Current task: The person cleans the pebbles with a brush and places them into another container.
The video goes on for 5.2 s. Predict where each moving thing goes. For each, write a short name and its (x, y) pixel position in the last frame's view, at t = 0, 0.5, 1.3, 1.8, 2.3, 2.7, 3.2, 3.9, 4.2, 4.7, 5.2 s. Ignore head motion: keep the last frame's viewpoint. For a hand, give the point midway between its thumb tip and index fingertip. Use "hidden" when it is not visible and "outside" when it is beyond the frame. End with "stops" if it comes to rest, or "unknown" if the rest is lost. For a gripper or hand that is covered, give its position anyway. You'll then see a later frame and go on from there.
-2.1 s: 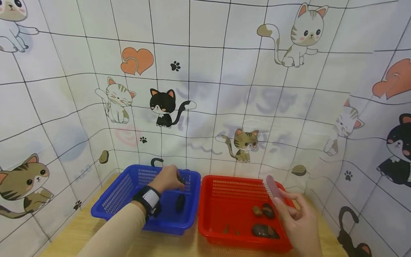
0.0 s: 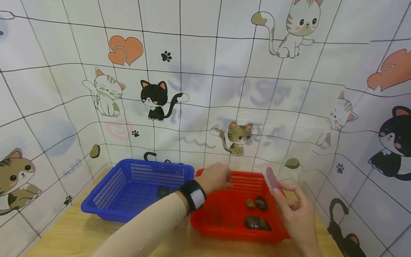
pink scrubbing brush: (273, 181) (281, 179) (283, 177) (282, 177) (280, 178) (276, 179) (271, 180) (259, 184) (249, 181) (230, 185) (228, 186)
small tan pebble: (250, 203) hidden hidden hidden hidden (246, 193) (240, 187) (222, 186) (219, 184) (216, 181) (217, 185)
left hand: (234, 186) (255, 202) (255, 205) (256, 203) (251, 200) (250, 199) (245, 192) (228, 186) (223, 184) (221, 181) (224, 184)
right hand: (278, 185) (285, 184) (288, 183) (288, 183) (285, 183) (282, 183) (277, 184) (264, 189) (253, 185) (235, 191) (231, 192)

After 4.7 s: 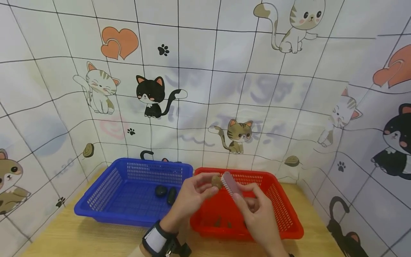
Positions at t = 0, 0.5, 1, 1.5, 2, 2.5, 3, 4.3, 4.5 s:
pink scrubbing brush: (231, 186) (228, 187) (227, 187) (228, 185) (227, 185) (227, 185) (227, 186) (225, 188) (222, 186)
right hand: (236, 191) (232, 193) (231, 193) (233, 191) (232, 191) (232, 192) (232, 193) (229, 193) (227, 191)

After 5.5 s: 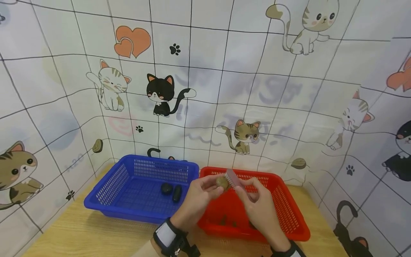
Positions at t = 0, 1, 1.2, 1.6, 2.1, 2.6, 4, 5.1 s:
pink scrubbing brush: (234, 181) (232, 183) (230, 181) (232, 178) (231, 177) (230, 180) (246, 177) (235, 181)
right hand: (238, 184) (236, 189) (234, 186) (234, 185) (232, 182) (235, 184) (249, 182) (239, 187)

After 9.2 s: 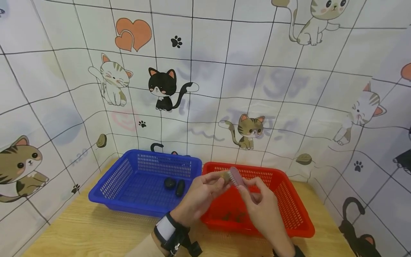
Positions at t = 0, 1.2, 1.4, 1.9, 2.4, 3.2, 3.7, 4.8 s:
pink scrubbing brush: (237, 179) (234, 179) (231, 181) (230, 181) (232, 180) (251, 173) stops
small tan pebble: (225, 177) (223, 177) hidden hidden hidden (223, 173) (219, 169) (217, 173)
right hand: (239, 186) (239, 187) (236, 189) (235, 190) (237, 189) (254, 179) stops

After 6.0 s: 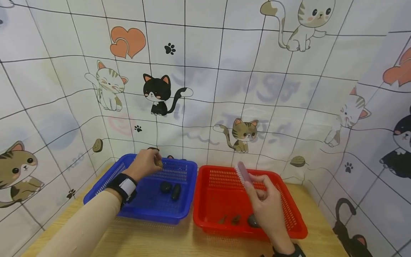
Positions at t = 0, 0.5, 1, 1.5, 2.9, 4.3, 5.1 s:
pink scrubbing brush: (245, 175) (242, 177) (243, 176) (248, 174) (277, 170) (281, 168) (283, 167)
small tan pebble: (160, 163) hidden hidden hidden (152, 183) stops
left hand: (164, 166) (157, 182) (155, 183) (173, 171) (266, 219) (271, 227) (271, 224)
right hand: (248, 179) (246, 181) (247, 180) (252, 179) (282, 174) (285, 171) (289, 172)

